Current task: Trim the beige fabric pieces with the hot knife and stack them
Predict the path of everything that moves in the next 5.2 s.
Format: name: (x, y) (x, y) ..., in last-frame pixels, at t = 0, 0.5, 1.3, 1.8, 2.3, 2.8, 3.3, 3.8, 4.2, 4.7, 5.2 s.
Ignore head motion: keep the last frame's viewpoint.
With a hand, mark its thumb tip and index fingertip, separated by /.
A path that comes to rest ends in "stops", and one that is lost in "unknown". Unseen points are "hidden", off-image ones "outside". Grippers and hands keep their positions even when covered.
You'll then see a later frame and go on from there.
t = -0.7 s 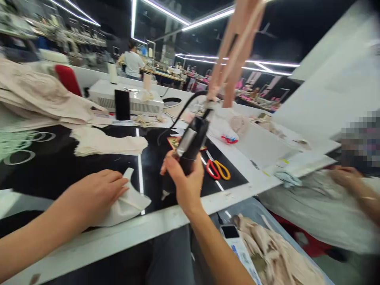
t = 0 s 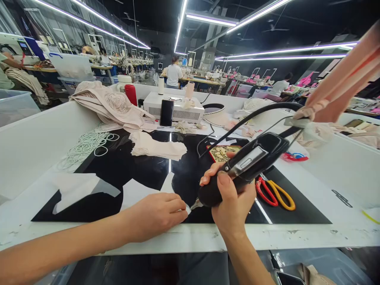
black hot knife: (245, 168) (242, 169) (243, 169) (242, 165) (230, 161) (226, 157) (219, 158) (218, 157) (239, 162) (239, 171) (244, 174)
left hand: (181, 215)/(186, 216) (184, 213)/(185, 212) (178, 216)/(185, 210) (175, 215)/(184, 212) (175, 215)/(184, 212) (175, 215)/(184, 211) (170, 217)/(177, 206) (167, 217)/(172, 204) (167, 217)/(171, 204) (181, 218)/(183, 212) (174, 221)/(180, 216)
right hand: (217, 169)/(227, 157) (212, 172)/(224, 162) (212, 172)/(225, 159) (212, 167)/(223, 157) (203, 164)/(215, 154) (201, 159)/(211, 152) (194, 160)/(207, 151) (193, 160)/(205, 151) (207, 164)/(220, 155) (208, 172)/(221, 162) (210, 176)/(224, 164)

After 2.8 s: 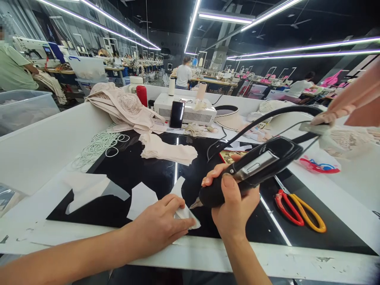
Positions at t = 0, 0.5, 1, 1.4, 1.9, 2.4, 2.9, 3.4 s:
black hot knife: (251, 169) (242, 170) (241, 169) (269, 178) (269, 189) (275, 194) (275, 188) (260, 183)
left hand: (185, 226)/(195, 222) (180, 226)/(188, 215) (177, 227)/(183, 213) (176, 226)/(181, 212) (192, 230)/(194, 223) (185, 232)/(190, 227) (183, 236)/(191, 228) (183, 237)/(193, 229)
right hand: (221, 171)/(231, 162) (213, 170)/(225, 160) (211, 170)/(224, 161) (229, 177)/(242, 166) (231, 187)/(244, 174) (232, 192)/(247, 178) (233, 187)/(245, 173) (223, 183)/(235, 169)

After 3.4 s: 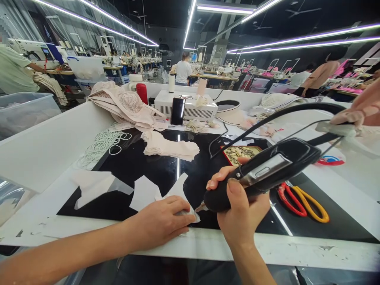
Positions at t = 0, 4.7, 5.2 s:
black hot knife: (262, 173) hidden (239, 161)

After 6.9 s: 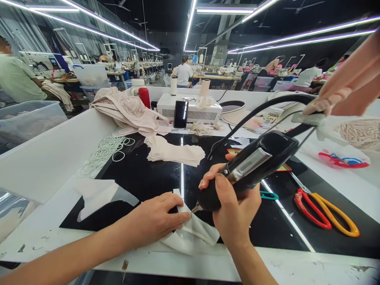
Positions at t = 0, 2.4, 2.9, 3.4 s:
black hot knife: (248, 168) (312, 156) stops
right hand: (214, 172)/(226, 170) (247, 198)/(257, 175) (291, 202)/(291, 191) (289, 200)/(291, 195)

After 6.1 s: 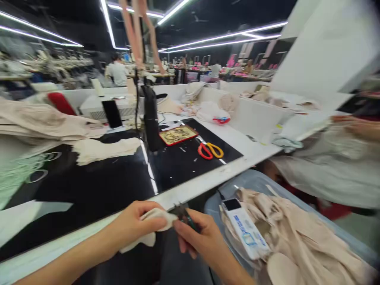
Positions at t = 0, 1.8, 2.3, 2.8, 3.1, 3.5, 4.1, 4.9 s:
beige fabric piece: (150, 226) hidden (77, 240) (76, 152) (84, 153) (93, 152) stops
beige fabric piece: (21, 218) (21, 218) (21, 218) (21, 218) (21, 218) (21, 218) outside (75, 229)
teal thread snips: (188, 219) (174, 155) stops
right hand: (171, 217)/(172, 231) (171, 160)/(173, 154) (108, 264)/(106, 247) (106, 146)/(109, 150) (113, 149)/(112, 151) (114, 171)/(109, 171) (54, 267)/(64, 239) (72, 240)/(89, 241)

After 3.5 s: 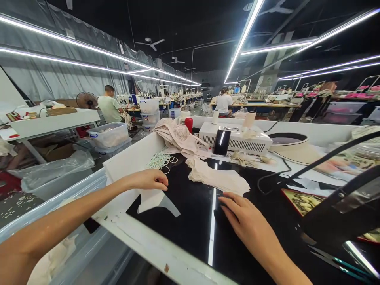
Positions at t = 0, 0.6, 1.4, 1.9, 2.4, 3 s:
beige fabric piece: (156, 200) (169, 217) (205, 256) (207, 274) outside (198, 223)
left hand: (169, 188)/(167, 188) (192, 205)/(175, 201) (234, 261)/(218, 257) (235, 258)/(210, 257) outside/(201, 277) (182, 205)/(181, 208)
right hand: (226, 205)/(218, 199) (191, 283)/(185, 244) outside outside unknown

